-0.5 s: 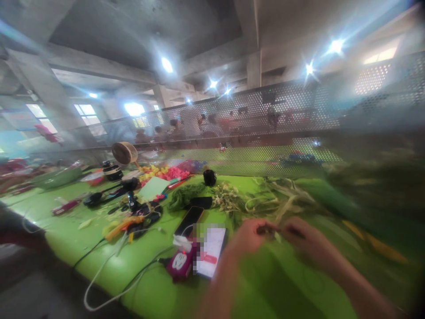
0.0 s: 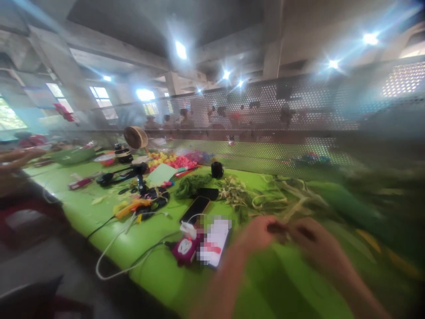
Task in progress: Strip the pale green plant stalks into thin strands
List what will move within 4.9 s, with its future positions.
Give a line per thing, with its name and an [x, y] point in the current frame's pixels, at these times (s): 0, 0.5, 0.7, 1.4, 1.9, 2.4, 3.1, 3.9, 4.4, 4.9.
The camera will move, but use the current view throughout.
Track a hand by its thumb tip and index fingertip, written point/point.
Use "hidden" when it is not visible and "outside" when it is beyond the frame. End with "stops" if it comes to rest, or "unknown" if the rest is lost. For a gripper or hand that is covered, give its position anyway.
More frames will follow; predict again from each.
left hand: [290, 241]/[289, 231] [289, 237]/[287, 228] [289, 238]/[289, 229] [294, 242]/[293, 234] [296, 237]/[289, 231] [285, 218]/[280, 223] [274, 212]/[272, 218] [290, 224]/[287, 231] [300, 236]/[302, 240] [291, 226]/[288, 233]
right hand: [290, 229]/[292, 237] [296, 230]/[290, 225] [293, 231]/[294, 226] [292, 233]/[291, 231] [298, 224]/[296, 223] [299, 223]/[297, 226] [288, 233]/[293, 242] [296, 225]/[297, 233] [294, 226]/[293, 230] [299, 223]/[298, 228]

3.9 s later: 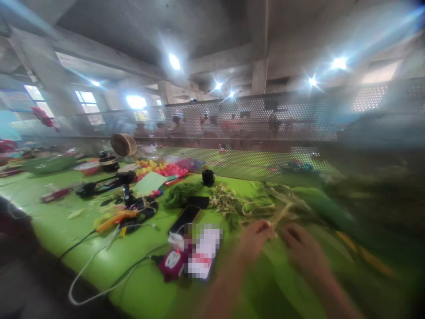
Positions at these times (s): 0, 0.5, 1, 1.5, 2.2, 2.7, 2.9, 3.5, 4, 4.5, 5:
pale green plant stalk: [278, 220] [279, 219] [280, 220] [281, 221] [280, 220] [282, 219] [283, 220] [286, 217] [285, 219] stops
left hand: [276, 229]/[273, 237] [285, 241]/[287, 245] [277, 231]/[275, 238] [277, 230]/[277, 236] [267, 224]/[264, 228] [277, 234]/[279, 239] [281, 239]/[278, 241] [285, 246]/[282, 243] [278, 233]/[272, 231] stops
right hand: [281, 230]/[283, 238] [280, 231]/[279, 235] [284, 228]/[283, 233] [286, 227]/[287, 233] [277, 235]/[282, 245] [282, 229]/[285, 236] [285, 229]/[288, 238] [281, 229]/[280, 234] [285, 226]/[283, 224] [281, 232]/[279, 235] [281, 231]/[279, 234]

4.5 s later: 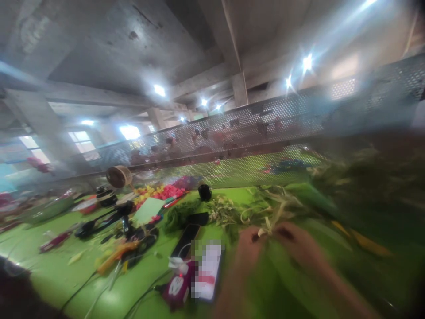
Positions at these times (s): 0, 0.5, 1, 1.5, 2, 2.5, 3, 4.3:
left hand: [267, 237]/[269, 236] [268, 235]/[267, 235] [271, 238]/[272, 240] [270, 239]/[271, 242] [275, 243]/[277, 242] [269, 241]/[266, 233] [272, 235]/[268, 237] [271, 234]/[269, 237]
right hand: [274, 234]/[274, 237] [273, 233]/[274, 236] [272, 230]/[274, 235] [276, 231]/[274, 228] [277, 229]/[278, 232] [272, 236]/[275, 240] [273, 231]/[277, 238] [273, 232]/[278, 235]

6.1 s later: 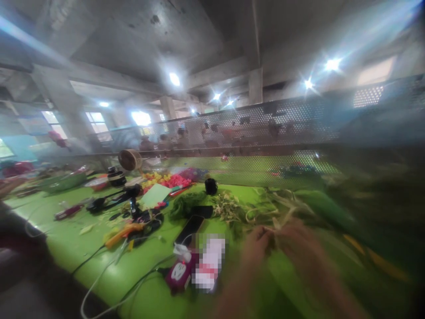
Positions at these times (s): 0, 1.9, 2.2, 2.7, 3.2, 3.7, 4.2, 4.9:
right hand: [282, 242]/[276, 238] [283, 239]/[282, 242] [283, 236]/[283, 242] [281, 240]/[281, 242] [286, 233]/[285, 231] [286, 233]/[290, 242] [276, 240]/[275, 244] [283, 237]/[284, 241]

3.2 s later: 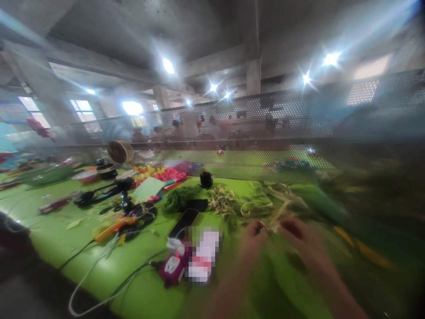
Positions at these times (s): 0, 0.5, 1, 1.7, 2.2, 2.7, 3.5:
left hand: [270, 230]/[266, 232] [278, 239]/[276, 236] [268, 228]/[264, 226] [276, 240]/[277, 240] [266, 227]/[263, 226] [269, 232]/[270, 231] [265, 233]/[267, 236]
right hand: [280, 227]/[279, 225] [280, 226]/[283, 234] [270, 234]/[269, 237] [277, 230]/[278, 234] [269, 232]/[271, 238] [271, 232]/[270, 225] [309, 217]/[306, 219]

